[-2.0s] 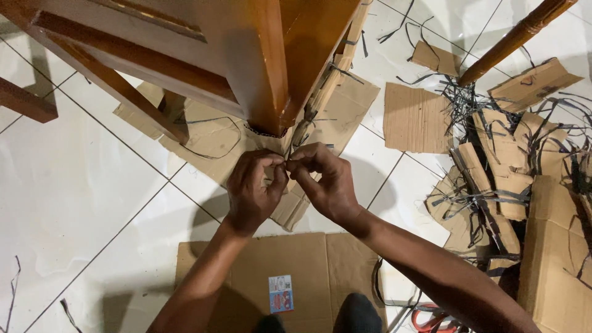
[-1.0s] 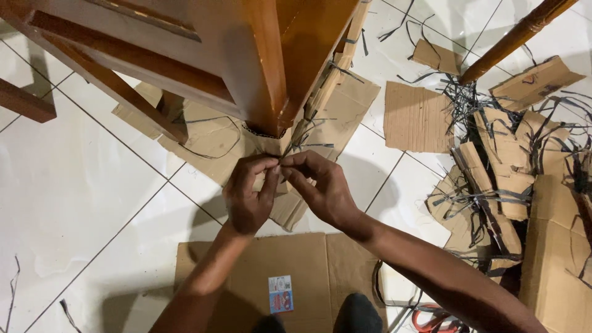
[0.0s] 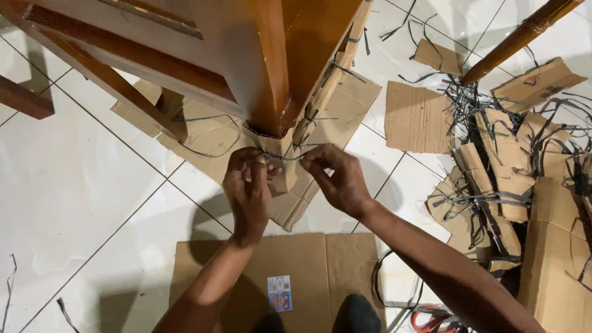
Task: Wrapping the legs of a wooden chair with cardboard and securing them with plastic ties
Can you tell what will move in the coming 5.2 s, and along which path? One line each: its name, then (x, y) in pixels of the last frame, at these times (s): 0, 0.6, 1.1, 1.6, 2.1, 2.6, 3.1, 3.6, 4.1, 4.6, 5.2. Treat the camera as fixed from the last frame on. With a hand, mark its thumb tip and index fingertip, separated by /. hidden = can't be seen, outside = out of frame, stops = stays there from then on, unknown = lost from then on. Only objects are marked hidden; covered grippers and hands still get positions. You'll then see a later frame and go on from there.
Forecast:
left hand: (263, 161)/(264, 161) (269, 166)/(270, 162) (269, 168)/(270, 163) (271, 159)/(271, 159) (273, 151)/(272, 152) (261, 170)/(246, 160) (299, 175)/(273, 156) (311, 169)/(294, 157) (308, 171)/(297, 155) (300, 164)/(299, 163) (299, 171)/(288, 163)
right hand: (304, 163)/(305, 161) (292, 185)/(286, 179) (297, 183)/(287, 174) (300, 183)/(288, 174) (294, 177)/(291, 182) (304, 183)/(306, 164) (291, 194)/(292, 169) (288, 202)/(294, 172) (289, 201)/(295, 166) (287, 200)/(295, 170) (328, 241)/(324, 216)

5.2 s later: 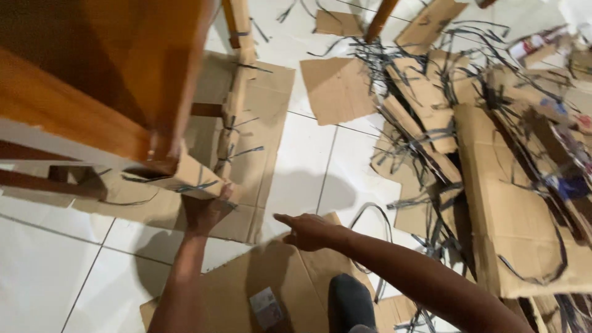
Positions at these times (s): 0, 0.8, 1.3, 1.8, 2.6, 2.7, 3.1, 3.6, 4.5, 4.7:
long black plastic tie: (553, 276) (553, 276) (553, 276) (567, 282) (531, 262) (515, 259) (386, 207) (299, 225) (252, 197) (230, 198)
left hand: (235, 183)/(223, 178) (218, 184)/(213, 186) unknown
right hand: (288, 241)/(277, 218) (385, 234)/(385, 224) (434, 262)/(434, 252) (504, 276)/(516, 269) (479, 262)/(481, 266) (472, 256)/(475, 259) (420, 227)/(419, 227) (333, 229)/(335, 230) (284, 195)/(276, 185) (251, 204)/(248, 181)

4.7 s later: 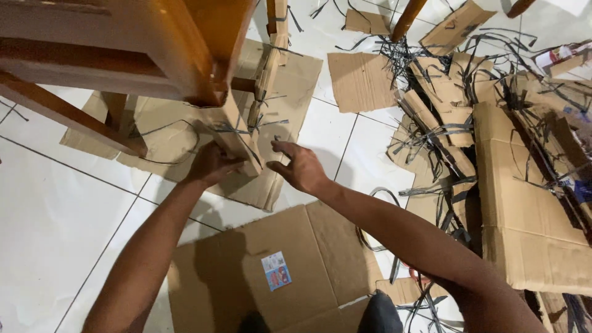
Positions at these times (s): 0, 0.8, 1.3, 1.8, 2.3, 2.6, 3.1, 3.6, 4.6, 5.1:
long black plastic tie: (254, 157) (237, 157) (240, 156) (235, 157) (237, 160) (238, 158) (252, 158) (250, 161) (240, 164) (241, 160)
left hand: (249, 161)/(232, 163) (240, 155)/(236, 145) (242, 153)/(221, 155) (224, 160)/(224, 163) (235, 160)/(246, 163) (241, 162)/(251, 167) (249, 158)/(259, 163) (254, 163)/(258, 180) (236, 170)/(247, 178) (242, 163)/(248, 168)
right hand: (272, 164)/(272, 144) (240, 157)/(241, 141) (241, 157)/(246, 134) (240, 155)/(255, 147) (243, 158)/(253, 146) (248, 159)/(256, 151) (262, 167)/(260, 169) (262, 186)/(258, 187) (244, 169)/(248, 169) (248, 169)/(251, 172)

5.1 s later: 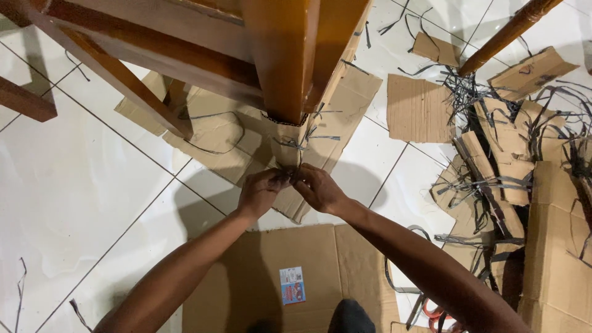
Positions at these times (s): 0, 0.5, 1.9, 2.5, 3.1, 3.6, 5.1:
long black plastic tie: (290, 173) (290, 174) (291, 175) (291, 170) (293, 171) (294, 171) (301, 169)
left hand: (287, 174)/(291, 179) (283, 181)/(286, 179) (286, 183)/(288, 198) (273, 167)/(286, 177) (283, 166)/(289, 176) (290, 177)/(289, 181) (296, 185)/(293, 190)
right hand: (294, 182)/(295, 185) (305, 188)/(299, 184) (299, 181)/(303, 184) (298, 179)/(296, 179) (295, 175)/(299, 178) (298, 180)/(296, 181) (315, 167)/(309, 166)

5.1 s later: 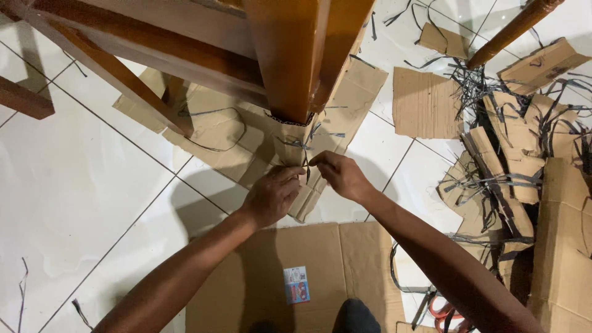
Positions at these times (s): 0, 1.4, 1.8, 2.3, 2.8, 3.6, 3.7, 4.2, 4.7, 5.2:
left hand: (301, 185)/(298, 190) (301, 186)/(296, 189) (295, 184)/(291, 187) (290, 192)/(289, 190) (293, 182)/(293, 184) (287, 174)/(296, 164) (290, 172)/(296, 162) (293, 174)/(292, 173) (294, 172)/(292, 169) (294, 170)/(289, 168)
right hand: (321, 166)/(314, 165) (304, 170)/(307, 175) (305, 179)/(306, 180) (310, 177)/(307, 183) (300, 180)/(299, 183) (303, 177)/(301, 183) (304, 177)/(301, 183) (305, 174)/(306, 175) (300, 178)/(303, 183) (302, 174)/(303, 182)

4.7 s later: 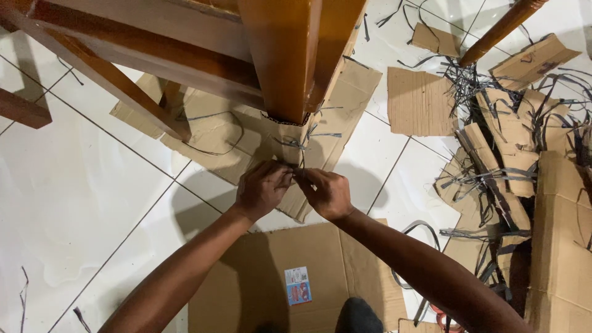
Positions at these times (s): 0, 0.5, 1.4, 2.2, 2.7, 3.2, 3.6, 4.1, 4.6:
left hand: (292, 172)/(290, 169) (292, 170)/(287, 168) (288, 174)/(289, 173) (292, 173)/(291, 174) (287, 172)/(285, 171) (256, 159)/(254, 161) (292, 170)/(295, 179) (290, 169)/(288, 173) (293, 168)/(291, 169)
right hand: (298, 178)/(301, 182) (300, 173)/(302, 182) (299, 176)/(302, 180) (297, 175)/(299, 178) (307, 176)/(310, 179) (321, 182)/(320, 186) (318, 189)/(318, 190) (314, 195)/(319, 202) (308, 206)/(314, 211)

